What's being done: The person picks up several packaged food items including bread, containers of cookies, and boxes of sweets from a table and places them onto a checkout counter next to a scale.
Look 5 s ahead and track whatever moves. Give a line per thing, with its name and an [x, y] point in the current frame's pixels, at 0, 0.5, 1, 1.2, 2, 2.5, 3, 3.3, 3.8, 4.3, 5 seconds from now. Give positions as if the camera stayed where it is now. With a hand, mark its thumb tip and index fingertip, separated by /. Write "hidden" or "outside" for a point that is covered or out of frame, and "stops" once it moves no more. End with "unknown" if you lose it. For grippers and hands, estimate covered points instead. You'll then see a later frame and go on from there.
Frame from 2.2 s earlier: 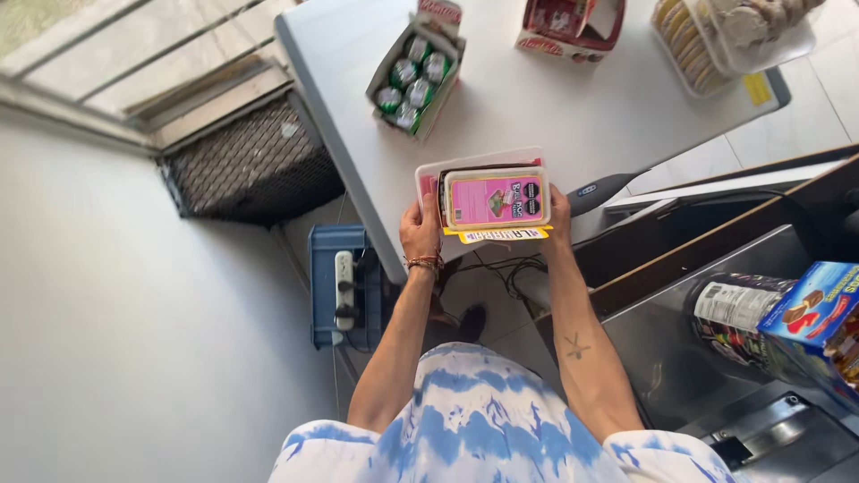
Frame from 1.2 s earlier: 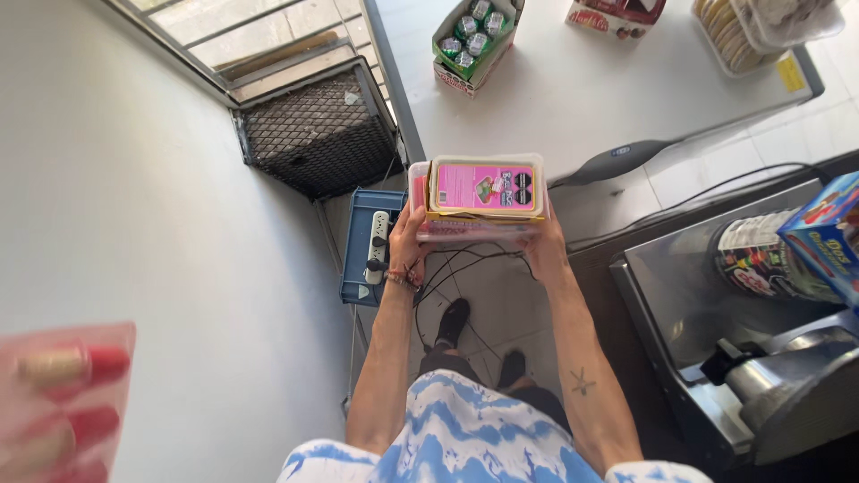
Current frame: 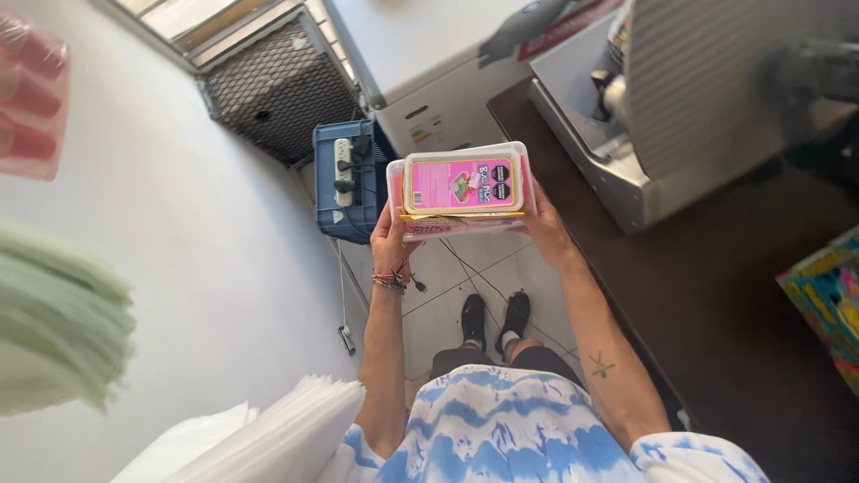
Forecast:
stack of candy containers with pink-labelled lid: [460, 189] [636, 276] outside outside outside outside outside outside outside outside hidden
left hand: [400, 205]/[393, 192] [533, 252]/[525, 228] [738, 293]/[724, 261] [799, 295]/[784, 263] outside outside outside outside outside outside [599, 288]/[604, 266]
right hand: [515, 194]/[519, 165] [681, 293]/[678, 263] outside outside outside outside outside outside outside outside [584, 323]/[596, 287]

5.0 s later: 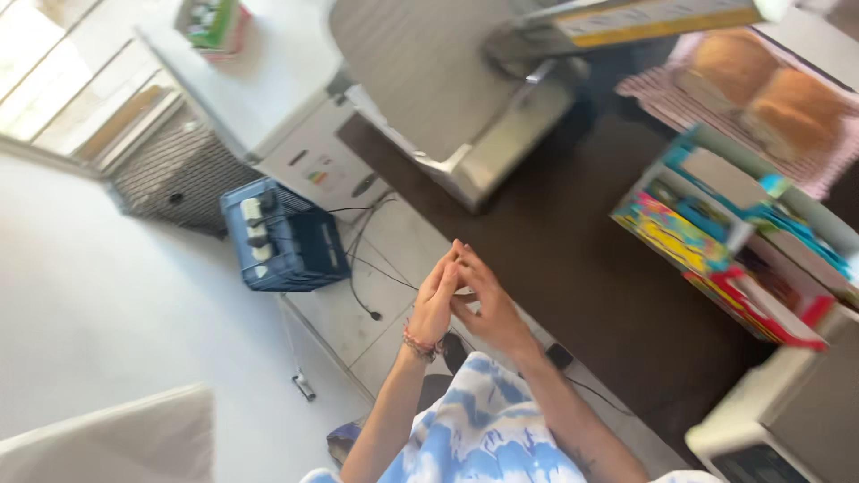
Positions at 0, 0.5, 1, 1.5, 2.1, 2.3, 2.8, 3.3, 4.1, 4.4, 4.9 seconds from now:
left hand: [452, 263]/[461, 243] [329, 259]/[338, 247] [255, 252]/[265, 247] [234, 177]/[247, 180] [215, 69]/[204, 73] [207, 46]/[194, 55] [213, 56]/[203, 66] [256, 78]/[241, 78] [279, 97]/[264, 83] [279, 99]/[266, 86] [284, 104]/[269, 86]
right hand: [448, 298]/[446, 264] [336, 268]/[336, 250] [267, 134]/[270, 136] [255, 98]/[263, 109] outside outside outside outside outside outside outside

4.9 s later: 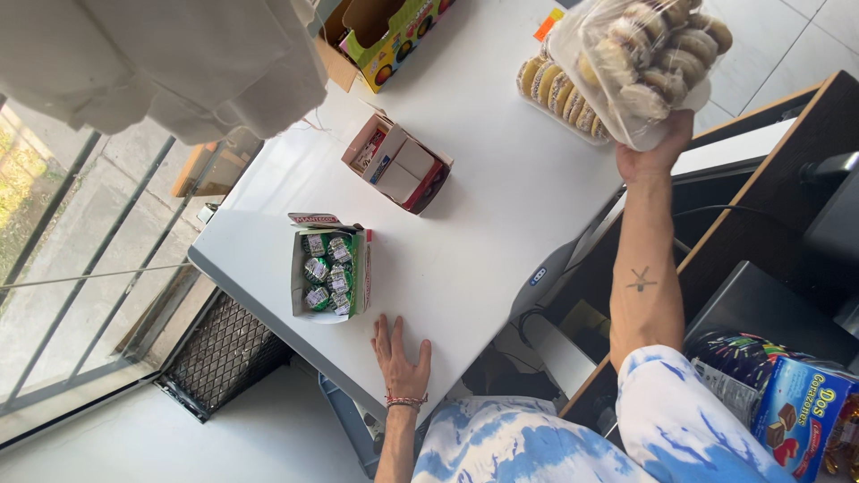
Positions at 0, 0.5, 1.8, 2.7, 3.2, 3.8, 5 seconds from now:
wrapped tray of dark-filled sandwich cookies: [648, 60] [537, 186] outside outside outside outside outside
left hand: [425, 340]/[400, 315] [446, 324]/[411, 296] outside/[488, 482] outside outside outside outside
right hand: [651, 102]/[638, 78] [554, 221]/[537, 189] outside/[542, 477] outside outside outside outside

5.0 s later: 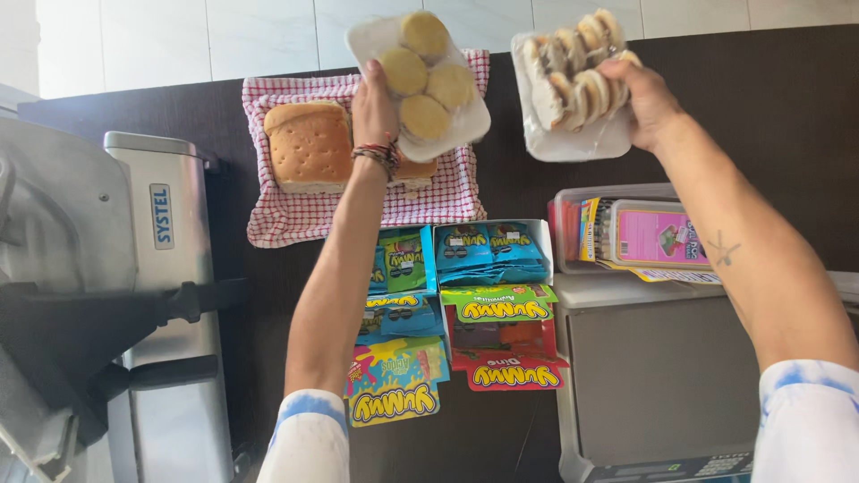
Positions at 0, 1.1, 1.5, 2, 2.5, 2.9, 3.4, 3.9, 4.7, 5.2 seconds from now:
wrapped tray of dark-filled sandwich cookies: [574, 86] [511, 192] stops
wrapped white tray of four round yellow cookies: [421, 83] [515, 100] [513, 118] [514, 121] [509, 139] stops
wrapped tray of yellow sandwich cookies in two rows: hidden hidden hidden hidden hidden hidden outside outside outside [18, 268]
left hand: [369, 61]/[396, 69] [469, 72]/[478, 104] [470, 111]/[461, 128] [486, 149]/[467, 155] [428, 352]/[434, 333] outside outside outside outside outside
right hand: [598, 67]/[586, 66] [542, 95]/[540, 99] [536, 125]/[551, 112] [542, 142]/[575, 107] [449, 339]/[435, 320] outside outside outside outside outside/[0, 339]

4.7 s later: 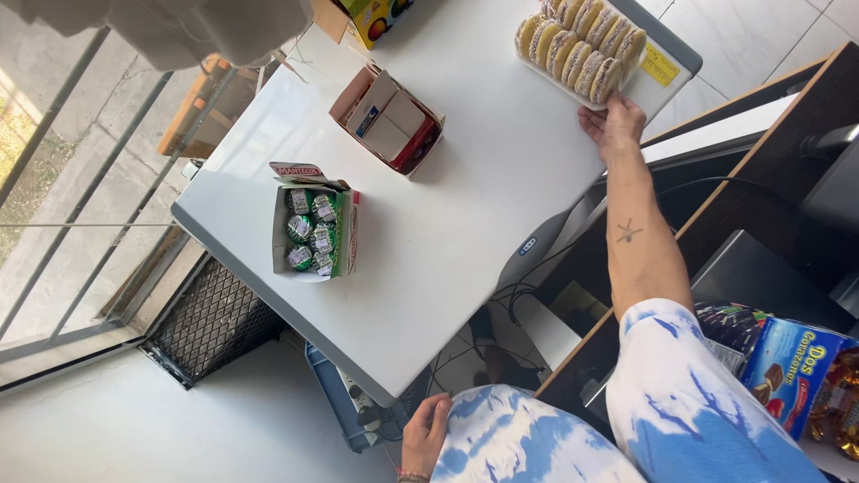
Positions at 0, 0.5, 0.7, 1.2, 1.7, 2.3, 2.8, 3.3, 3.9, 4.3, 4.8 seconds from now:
wrapped tray of yellow sandwich cookies in two rows: [581, 47] [547, 109] [513, 190] [492, 214] [470, 295] [466, 443] outside outside outside outside outside
left hand: [443, 400]/[451, 399] [465, 367]/[472, 365] [457, 324]/[460, 315] [500, 228]/[454, 218] [474, 295]/[435, 284] [458, 413]/[428, 376] outside/[536, 447] outside outside outside outside
right hand: [610, 82]/[600, 89] [528, 163]/[524, 170] [484, 245]/[481, 248] [527, 199]/[544, 206] [461, 284]/[489, 275] [471, 415]/[478, 364] outside/[575, 473] outside outside outside outside

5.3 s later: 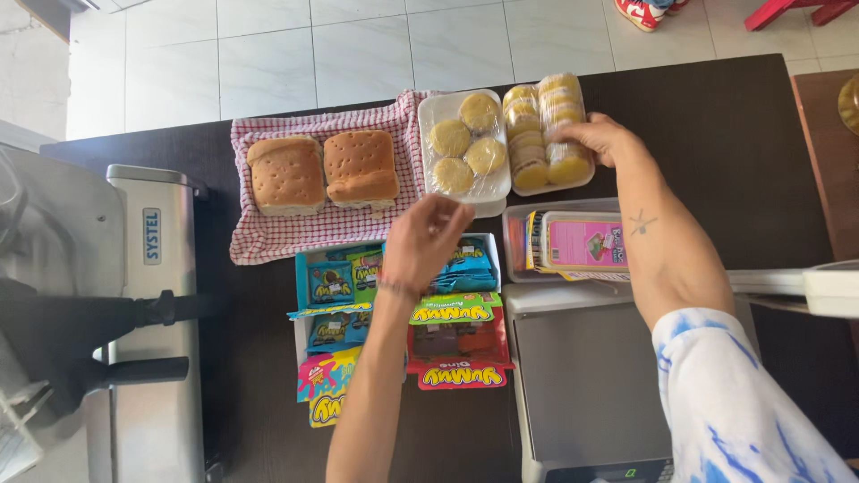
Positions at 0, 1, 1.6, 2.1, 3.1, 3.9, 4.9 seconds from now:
wrapped white tray of four round yellow cookies: [464, 145] [468, 134] [544, 133] [522, 168] hidden hidden hidden
left hand: [472, 210]/[465, 214] [450, 138]/[428, 127] [502, 148]/[498, 134] [478, 253]/[486, 224] outside outside outside
right hand: [544, 137]/[570, 122] [474, 132]/[498, 130] [560, 131]/[585, 124] [435, 215]/[420, 214] outside outside outside

